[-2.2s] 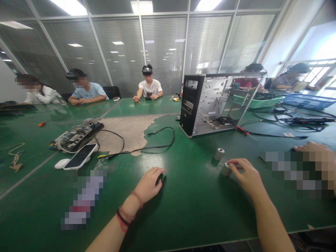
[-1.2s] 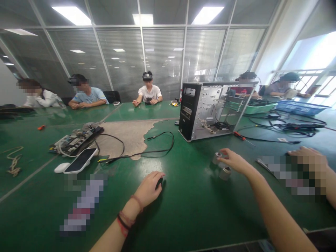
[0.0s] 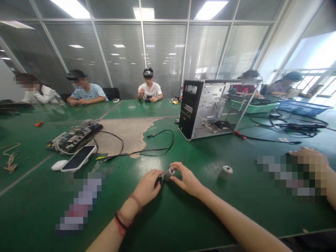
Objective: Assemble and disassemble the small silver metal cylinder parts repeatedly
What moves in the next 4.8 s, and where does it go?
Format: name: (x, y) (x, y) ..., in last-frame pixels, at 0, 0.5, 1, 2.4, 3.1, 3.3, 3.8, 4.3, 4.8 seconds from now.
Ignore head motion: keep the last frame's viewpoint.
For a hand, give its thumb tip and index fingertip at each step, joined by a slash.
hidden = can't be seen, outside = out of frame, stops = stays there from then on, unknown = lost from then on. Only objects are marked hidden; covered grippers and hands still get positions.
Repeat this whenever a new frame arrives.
small silver metal cylinder: (170, 174) (168, 178) (168, 179) (172, 174) (171, 173) (171, 173) (168, 181) stops
left hand: (159, 182)/(166, 176) (168, 185)/(170, 179) (170, 182)/(169, 181) (163, 173)/(162, 178) (162, 173)/(163, 178) (163, 172)/(162, 178) (163, 173)/(163, 179) (164, 174)/(163, 180) (168, 181)/(167, 178)
right hand: (173, 178)/(171, 166) (170, 182)/(169, 173) (170, 180)/(168, 169) (173, 168)/(168, 173) (174, 168)/(170, 171) (173, 168)/(170, 171) (169, 173)/(169, 172) (168, 179)/(169, 171) (168, 184)/(166, 173)

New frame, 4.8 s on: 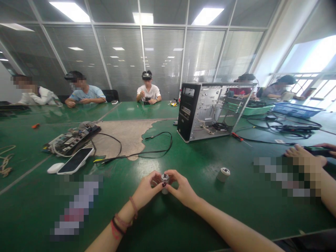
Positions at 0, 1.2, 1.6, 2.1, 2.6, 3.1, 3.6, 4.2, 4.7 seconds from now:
left hand: (166, 184)/(165, 181) (161, 189)/(165, 180) (162, 190)/(163, 181) (163, 188)/(164, 182) (164, 194)/(165, 186) stops
right hand: (166, 186)/(164, 175) (167, 188)/(166, 172) (166, 189)/(166, 173) (166, 188)/(164, 176) (168, 186)/(163, 184) (167, 186)/(164, 186) (167, 184)/(165, 184) (171, 178)/(170, 178) (172, 187)/(171, 187)

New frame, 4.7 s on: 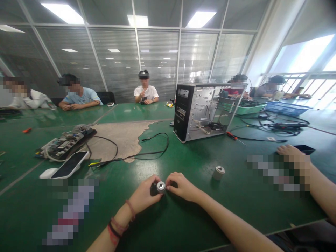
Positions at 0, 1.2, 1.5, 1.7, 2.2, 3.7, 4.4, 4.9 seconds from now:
small silver metal cylinder: (161, 188) (161, 188) (161, 188) (161, 188) (161, 187) (210, 160) stops
tiny metal screw: hidden hidden hidden hidden hidden (169, 191) (168, 191) (190, 167)
left hand: (160, 194)/(162, 187) (153, 178)/(154, 183) (152, 181)/(154, 181) stops
right hand: (168, 188)/(167, 188) (170, 186)/(166, 181) (164, 197)/(160, 181) (163, 197)/(159, 183) (162, 196)/(160, 184) (210, 159)/(210, 158) (166, 198)/(165, 188) (171, 192)/(169, 190)

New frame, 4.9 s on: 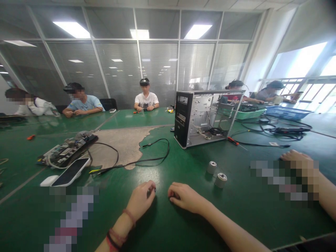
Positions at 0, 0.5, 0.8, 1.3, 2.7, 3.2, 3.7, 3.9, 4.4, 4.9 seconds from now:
small silver metal cylinder: (220, 181) (220, 181) (220, 181) (220, 181) (220, 181) (220, 181) (220, 181) (220, 181) (221, 180) (176, 180)
tiny metal screw: (191, 174) (210, 154) (213, 162) (212, 163) hidden hidden hidden hidden hidden hidden
right hand: (173, 200)/(170, 199) (210, 156)/(210, 156) (215, 162)/(214, 162) (214, 163)/(213, 163) unknown

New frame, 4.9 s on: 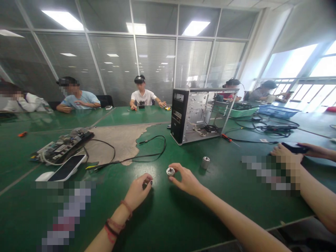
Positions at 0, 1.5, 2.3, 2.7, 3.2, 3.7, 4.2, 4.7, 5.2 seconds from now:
small silver metal cylinder: (171, 174) (157, 182) stops
left hand: (151, 183)/(153, 182) (156, 187)/(158, 180) (158, 190)/(160, 183) (158, 187)/(157, 187) (153, 181)/(157, 183) (152, 180)/(158, 183) (153, 180)/(158, 183) (153, 180)/(157, 184) (155, 182)/(158, 182)
right hand: (172, 179)/(169, 169) (160, 189)/(157, 178) (160, 189)/(158, 175) (160, 184)/(157, 175) (159, 190)/(154, 177) (159, 187)/(154, 178) (159, 187)/(154, 178) (159, 188)/(155, 177) (159, 192)/(154, 175)

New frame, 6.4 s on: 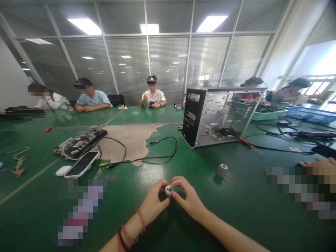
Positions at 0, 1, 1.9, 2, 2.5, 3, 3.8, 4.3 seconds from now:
small silver metal cylinder: (169, 191) (167, 191) (169, 191) (169, 190) (169, 190) (169, 191) (206, 172) (233, 185)
tiny metal screw: hidden (169, 187) (177, 193) hidden hidden hidden (177, 194) (177, 194)
left hand: (170, 197)/(174, 190) (168, 197)/(171, 191) (168, 197)/(171, 189) (168, 197)/(171, 189) (169, 199)/(170, 187) (171, 197)/(171, 185) (164, 184)/(164, 184) (162, 184)/(163, 181)
right hand: (174, 193)/(172, 188) (170, 189)/(169, 189) (179, 195)/(176, 194) (180, 196)/(177, 195) (178, 202)/(173, 191) (170, 199)/(168, 188) (206, 178)/(205, 169) (234, 187)/(233, 181)

